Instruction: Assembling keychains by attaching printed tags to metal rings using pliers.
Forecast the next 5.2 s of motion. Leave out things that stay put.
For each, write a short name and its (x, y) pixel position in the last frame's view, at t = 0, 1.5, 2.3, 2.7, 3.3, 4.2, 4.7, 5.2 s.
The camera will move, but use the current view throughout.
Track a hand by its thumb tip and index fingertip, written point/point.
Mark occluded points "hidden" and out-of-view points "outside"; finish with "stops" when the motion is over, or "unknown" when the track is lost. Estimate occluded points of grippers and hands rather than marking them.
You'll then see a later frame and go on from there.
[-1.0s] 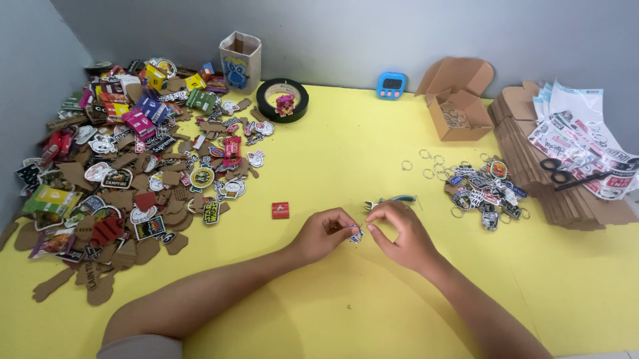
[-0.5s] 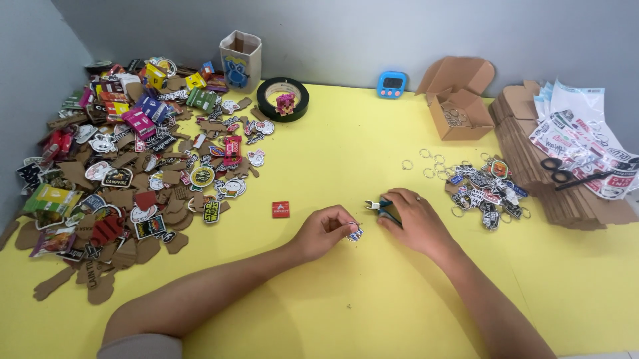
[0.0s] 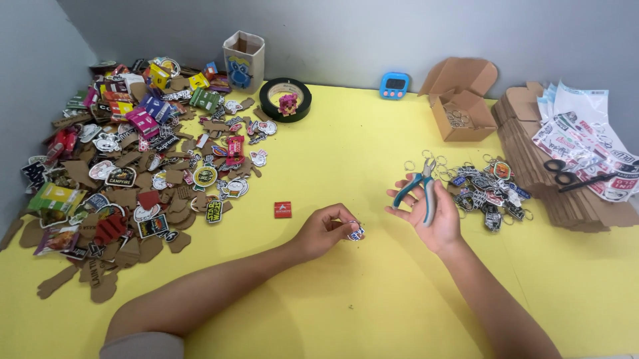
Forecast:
teal-handled pliers: (422, 183) (375, 236) stops
blue and white printed keychain tag with ring: (356, 233) (357, 246) stops
left hand: (356, 226)/(357, 223) (359, 238)/(360, 235) stops
right hand: (437, 180)/(408, 175) (374, 234)/(378, 227) (373, 232)/(377, 229) (373, 232)/(377, 230) stops

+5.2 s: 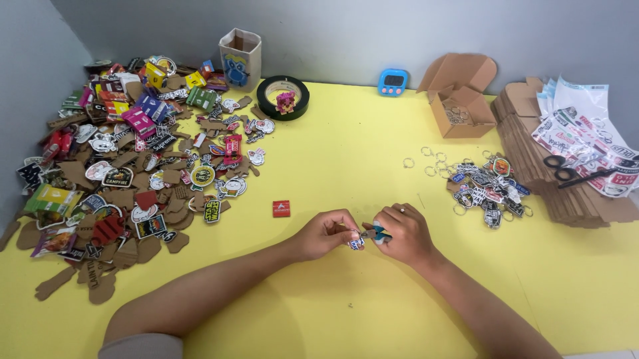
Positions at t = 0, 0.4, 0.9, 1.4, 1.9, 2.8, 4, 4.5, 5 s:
teal-handled pliers: (376, 233) (377, 233) (376, 234) (377, 233) (377, 233) (374, 216) stops
blue and white printed keychain tag with ring: (356, 243) (356, 242) (356, 243) (357, 244) (356, 243) (351, 228) (400, 198) (472, 192) (471, 194)
left hand: (358, 237)/(359, 233) (358, 236)/(359, 232) (358, 236)/(360, 233) (358, 236)/(359, 233) (358, 235)/(359, 233) (352, 219)/(353, 217) (357, 228)/(355, 225) (356, 229)/(353, 231) (275, 180)/(277, 178)
right hand: (370, 226)/(379, 227) (372, 227)/(378, 226) (372, 226)/(379, 228) (374, 224)/(377, 226) (373, 224)/(377, 224) (366, 226)/(371, 201) (420, 181)/(421, 177) (481, 173)/(480, 171) (353, 269)/(350, 270)

